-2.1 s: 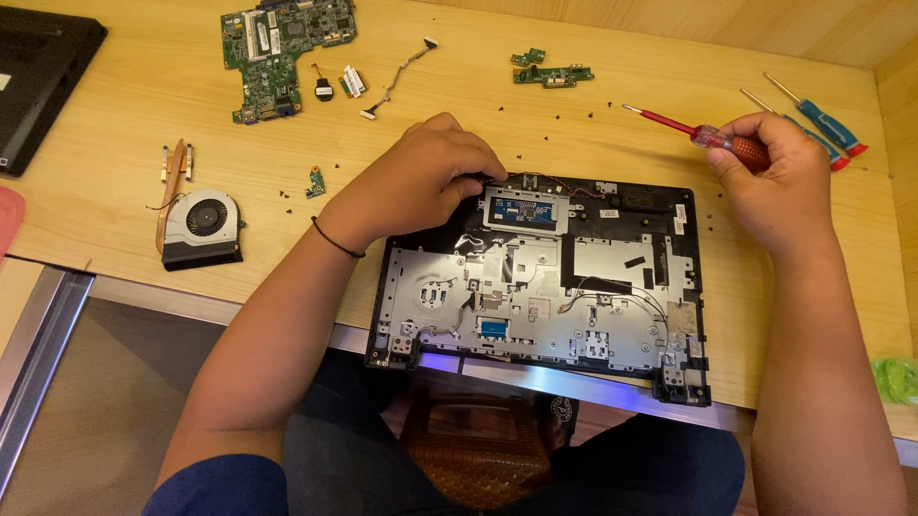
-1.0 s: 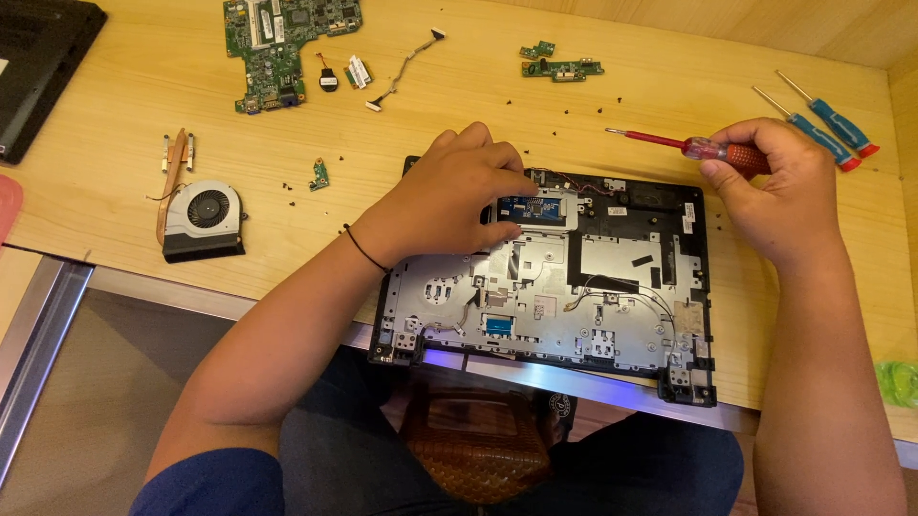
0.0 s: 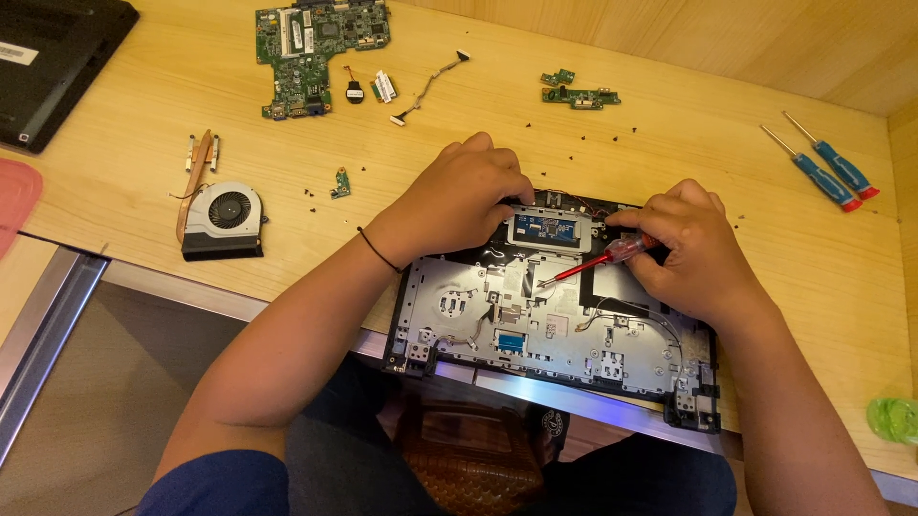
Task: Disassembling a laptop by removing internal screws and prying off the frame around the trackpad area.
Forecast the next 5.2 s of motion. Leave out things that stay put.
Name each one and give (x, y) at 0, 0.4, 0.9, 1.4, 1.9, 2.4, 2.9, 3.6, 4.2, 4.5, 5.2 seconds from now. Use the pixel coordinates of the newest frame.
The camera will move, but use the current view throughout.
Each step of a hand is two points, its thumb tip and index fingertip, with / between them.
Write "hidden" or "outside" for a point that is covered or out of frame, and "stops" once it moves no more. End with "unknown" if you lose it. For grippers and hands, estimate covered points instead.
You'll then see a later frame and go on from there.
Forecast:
red-handled screwdriver: (620, 249) (617, 252) (626, 256) (618, 270) (618, 266) (876, 154) (871, 197) (838, 194) (839, 194) (834, 200) (848, 198)
left hand: (509, 210)/(526, 207) (511, 203)/(520, 210) (510, 205)/(522, 206) (521, 240)/(527, 213) (523, 239)/(535, 213) (522, 237)/(539, 217) stops
right hand: (623, 248)/(608, 224) (618, 250)/(605, 227) (650, 253)/(607, 226) (636, 266)/(592, 239) (635, 265)/(590, 235) (847, 181)/(897, 151) outside/(904, 165) (875, 148)/(860, 164) (889, 155)/(863, 165) (869, 154)/(849, 166) (900, 156)/(868, 167)

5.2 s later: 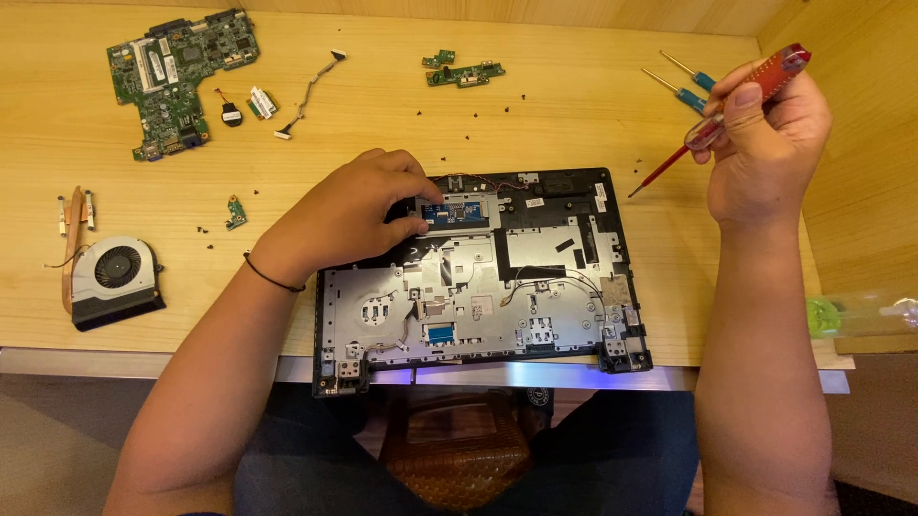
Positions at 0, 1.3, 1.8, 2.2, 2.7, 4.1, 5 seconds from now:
red-handled screwdriver: (713, 126) (573, 165) (571, 166) (573, 166) (564, 172) (575, 160) (631, 125)
tiny black screw: (630, 196) (485, 217) (482, 216) (482, 214) (478, 213) hidden hidden
left hand: (425, 228)/(440, 206) (474, 235)/(483, 213) (481, 229)/(491, 212) (478, 224)/(488, 203) (468, 222)/(487, 199) (461, 204)/(462, 217) (509, 207)/(506, 210)
right hand: (743, 77)/(725, 92) (596, 148)/(591, 136) (597, 148)/(591, 136) (601, 150)/(594, 135) (587, 176)/(580, 148) (586, 144)/(591, 133) (653, 91)/(654, 95)

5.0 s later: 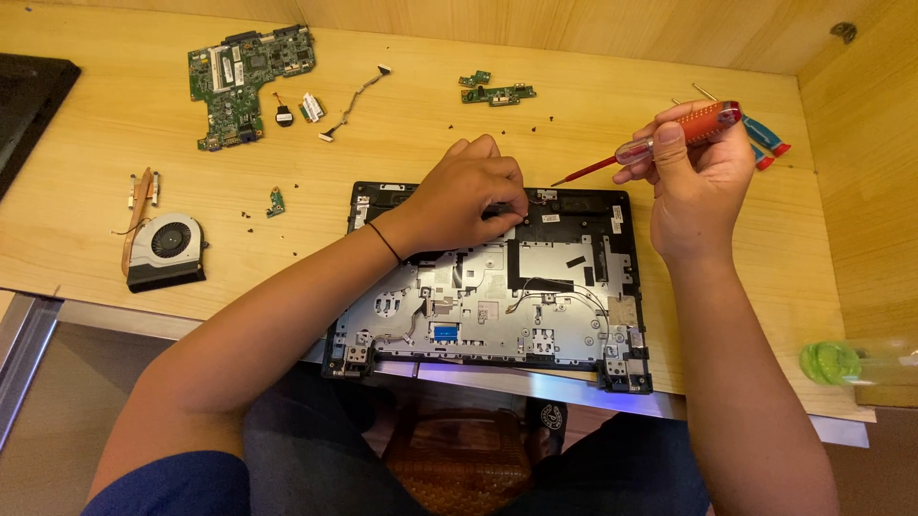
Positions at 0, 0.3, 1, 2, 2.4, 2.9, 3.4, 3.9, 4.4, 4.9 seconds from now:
red-handled screwdriver: (643, 148) (644, 148) (599, 176) (551, 171) (545, 160) (531, 163) (535, 159) stops
left hand: (523, 218)/(519, 221) (525, 219)/(513, 222) (512, 225)/(515, 225) (527, 200)/(538, 180) (530, 195)/(521, 183) (538, 207)/(519, 184) (526, 200)/(512, 171) (537, 193)/(544, 171) (546, 205)/(534, 169) (544, 186)/(552, 156)
right hand: (664, 117)/(668, 121) (667, 117)/(667, 123) (608, 169)/(609, 154) (510, 189)/(538, 134) (519, 164)/(530, 117) (501, 168)/(516, 133) (511, 164)/(523, 132) (534, 159)/(526, 132) (536, 163)/(524, 135) (521, 168)/(520, 127)

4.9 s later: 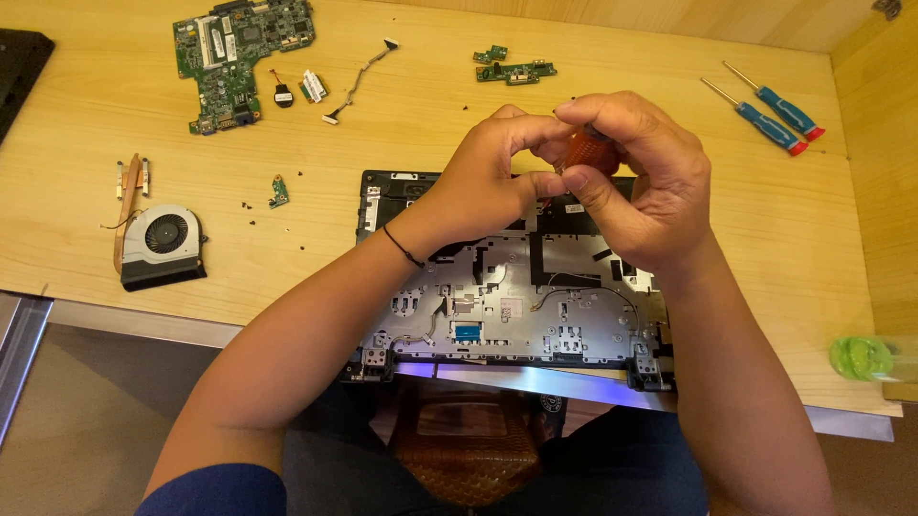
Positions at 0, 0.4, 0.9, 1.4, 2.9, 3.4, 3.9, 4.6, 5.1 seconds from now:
red-handled screwdriver: (585, 152) (582, 155) (586, 155) (594, 158) (732, 109) (641, 127) (650, 121) (680, 119) (681, 129)
tiny black screw: hidden hidden hidden hidden hidden hidden (554, 196) (557, 175) (553, 164)
left hand: (579, 180)/(589, 147) (582, 187)/(560, 171) (572, 175)/(583, 150) (560, 184)/(560, 166) (546, 189)/(556, 177) (544, 215)/(555, 199) (550, 206)/(553, 200) (548, 174)/(556, 172) (546, 167)/(553, 155)
right hand: (565, 163)/(566, 116) (550, 174)/(567, 129) (566, 160)/(568, 130) (563, 170)/(562, 124) (739, 65)/(826, 2) (632, 101)/(703, 37) (641, 91)/(713, 35) (692, 92)/(786, 29) (693, 118)/(813, 51)

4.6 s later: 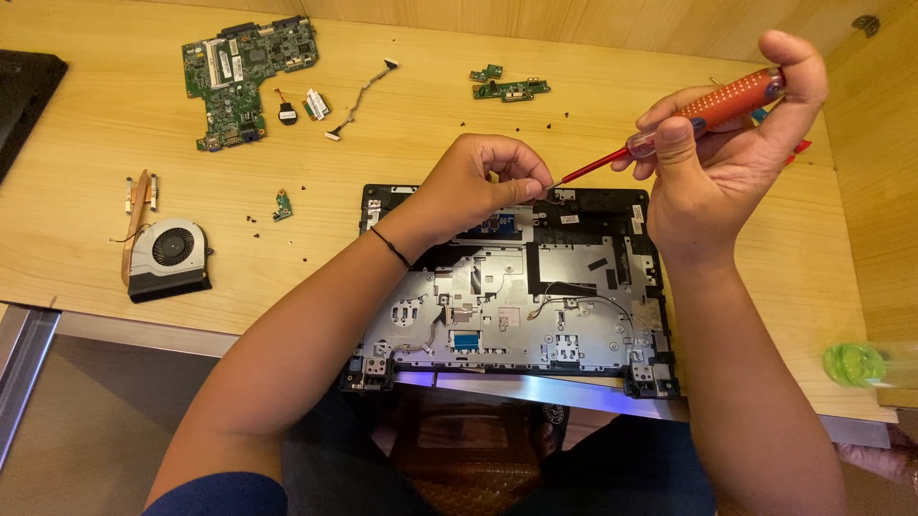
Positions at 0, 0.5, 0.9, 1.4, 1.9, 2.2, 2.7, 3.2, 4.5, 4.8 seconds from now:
red-handled screwdriver: (663, 135) (662, 144) (659, 145) (651, 156) (642, 158) (640, 153) (645, 147) (552, 150) (462, 173) (438, 171)
tiny black screw: (549, 188) (544, 177) (542, 176) (536, 180) (533, 184) (533, 177) (534, 175) hidden hidden hidden
left hand: (541, 187)/(549, 185) (540, 180)/(545, 169) (540, 179)/(545, 168) (538, 179)/(546, 172) (536, 180)/(545, 167) (536, 175)/(545, 165) (529, 170)/(543, 162) (441, 196)/(459, 192) (444, 212)/(459, 191) (439, 217)/(458, 183)
right hand: (673, 110)/(758, 51) (673, 134)/(780, 72) (671, 141)/(773, 77) (664, 159)/(752, 109) (656, 167)/(744, 117) (651, 149)/(742, 108) (661, 135)/(752, 96) (550, 135)/(611, 81) (458, 169)/(490, 116) (448, 169)/(452, 89)

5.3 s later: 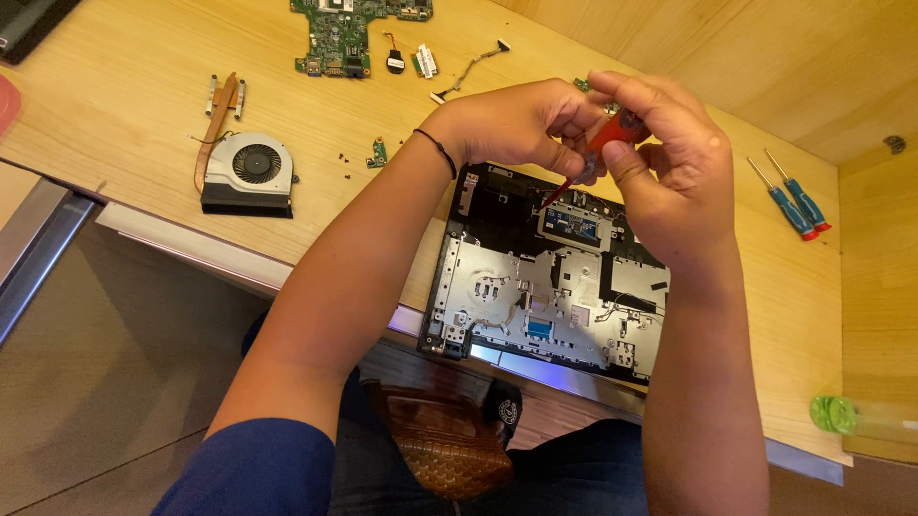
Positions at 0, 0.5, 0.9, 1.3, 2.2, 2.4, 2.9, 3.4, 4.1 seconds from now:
red-handled screwdriver: (597, 149) (599, 141) (606, 150) (611, 151) (593, 159) (602, 158) (610, 171) (606, 169) (605, 164)
left hand: (581, 177)/(589, 170) (583, 169)/(624, 149) (593, 178)/(629, 140) (593, 196)/(601, 165) (571, 166)/(627, 136) (591, 168)/(595, 144) (599, 173)/(598, 179) (594, 187)/(577, 156) (599, 178)/(582, 158)
right hand: (611, 147)/(595, 85) (592, 126)/(623, 65) (624, 138)/(642, 75) (604, 143)/(626, 109) (611, 151)/(618, 109) (605, 140)/(636, 117) (667, 142)/(628, 111) (647, 152)/(622, 121) (628, 143)/(624, 120)

